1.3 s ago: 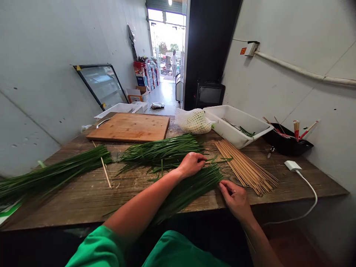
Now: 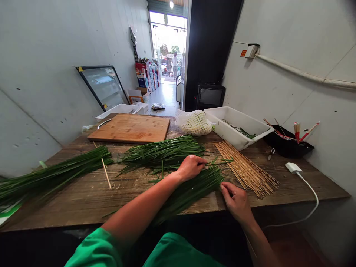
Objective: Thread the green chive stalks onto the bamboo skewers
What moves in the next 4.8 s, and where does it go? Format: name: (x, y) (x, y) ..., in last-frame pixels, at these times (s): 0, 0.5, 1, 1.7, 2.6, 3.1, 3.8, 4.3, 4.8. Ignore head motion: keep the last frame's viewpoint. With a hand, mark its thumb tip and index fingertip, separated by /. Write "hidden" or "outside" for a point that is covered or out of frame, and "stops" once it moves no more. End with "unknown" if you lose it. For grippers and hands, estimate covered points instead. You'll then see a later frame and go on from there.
left hand: (203, 166)/(209, 164) (192, 158)/(192, 160) (194, 163)/(194, 163) (199, 160)/(200, 161) (205, 163)/(208, 163) (205, 163)/(208, 163) (205, 163)/(209, 164) (206, 164)/(210, 163) (208, 166)/(212, 166)

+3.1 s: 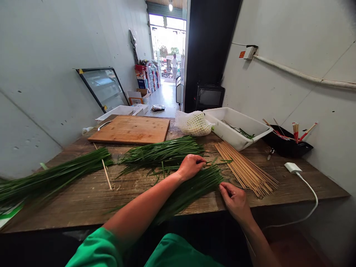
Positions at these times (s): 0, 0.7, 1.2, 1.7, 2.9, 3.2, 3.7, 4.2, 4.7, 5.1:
left hand: (205, 164)/(208, 164) (205, 164)/(208, 164) (206, 164)/(209, 164) (208, 167)/(211, 167) (207, 163)/(209, 163) (207, 163)/(209, 163) (206, 165)/(211, 165) (195, 165)/(196, 164) (198, 163)/(200, 165) (201, 159)/(203, 163)

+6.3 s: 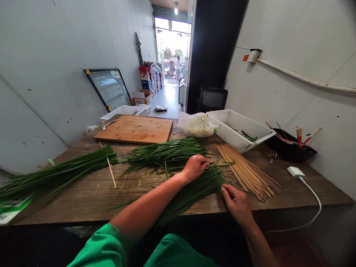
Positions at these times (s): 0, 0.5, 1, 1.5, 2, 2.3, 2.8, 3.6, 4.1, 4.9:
left hand: (209, 163)/(210, 164) (210, 164)/(211, 166) (202, 161)/(201, 162) (201, 164)/(202, 165) (207, 165)/(209, 166) (207, 164)/(209, 166) (208, 166)/(212, 166) (210, 166)/(203, 173) (202, 168)/(201, 166) (201, 161)/(204, 161)

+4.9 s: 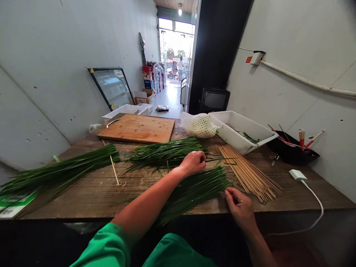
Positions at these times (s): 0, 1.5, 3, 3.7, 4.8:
left hand: (202, 162)/(205, 161) (210, 166)/(215, 165) (195, 164)/(195, 166) (201, 167)/(202, 166) (208, 164)/(209, 164)

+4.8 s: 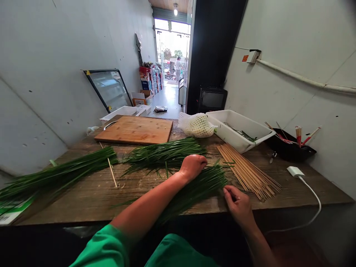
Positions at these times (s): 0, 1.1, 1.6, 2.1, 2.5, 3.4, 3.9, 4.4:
left hand: (206, 163)/(208, 164) (210, 164)/(213, 162) (211, 165)/(213, 164) (210, 167)/(216, 166) (196, 166)/(196, 166) (203, 158)/(206, 156) (207, 160)/(209, 159) (207, 160)/(211, 159)
right hand: (224, 190)/(221, 191) (224, 190)/(221, 191) (224, 190)/(221, 191) (225, 190)/(222, 191) (225, 190)/(221, 190) (222, 182)/(218, 181) stops

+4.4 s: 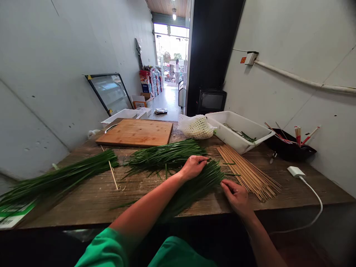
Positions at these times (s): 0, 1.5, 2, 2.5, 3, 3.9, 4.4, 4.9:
green chive bunch on a bamboo skewer: (194, 186) (195, 185) (195, 185) (195, 186) (205, 165) (196, 165) (202, 161) (147, 153)
left hand: (207, 161)/(211, 160) (211, 161)/(211, 163) (213, 162)/(212, 163) (214, 161)/(212, 162) (207, 178)/(209, 172) (209, 156)/(210, 153) (209, 176)/(211, 165) (127, 171)/(135, 163)
right hand: (222, 184)/(218, 183) (222, 184)/(218, 183) (222, 184)/(219, 185) (221, 181)/(218, 182) (231, 164)/(227, 163) (232, 183)/(223, 179) unknown

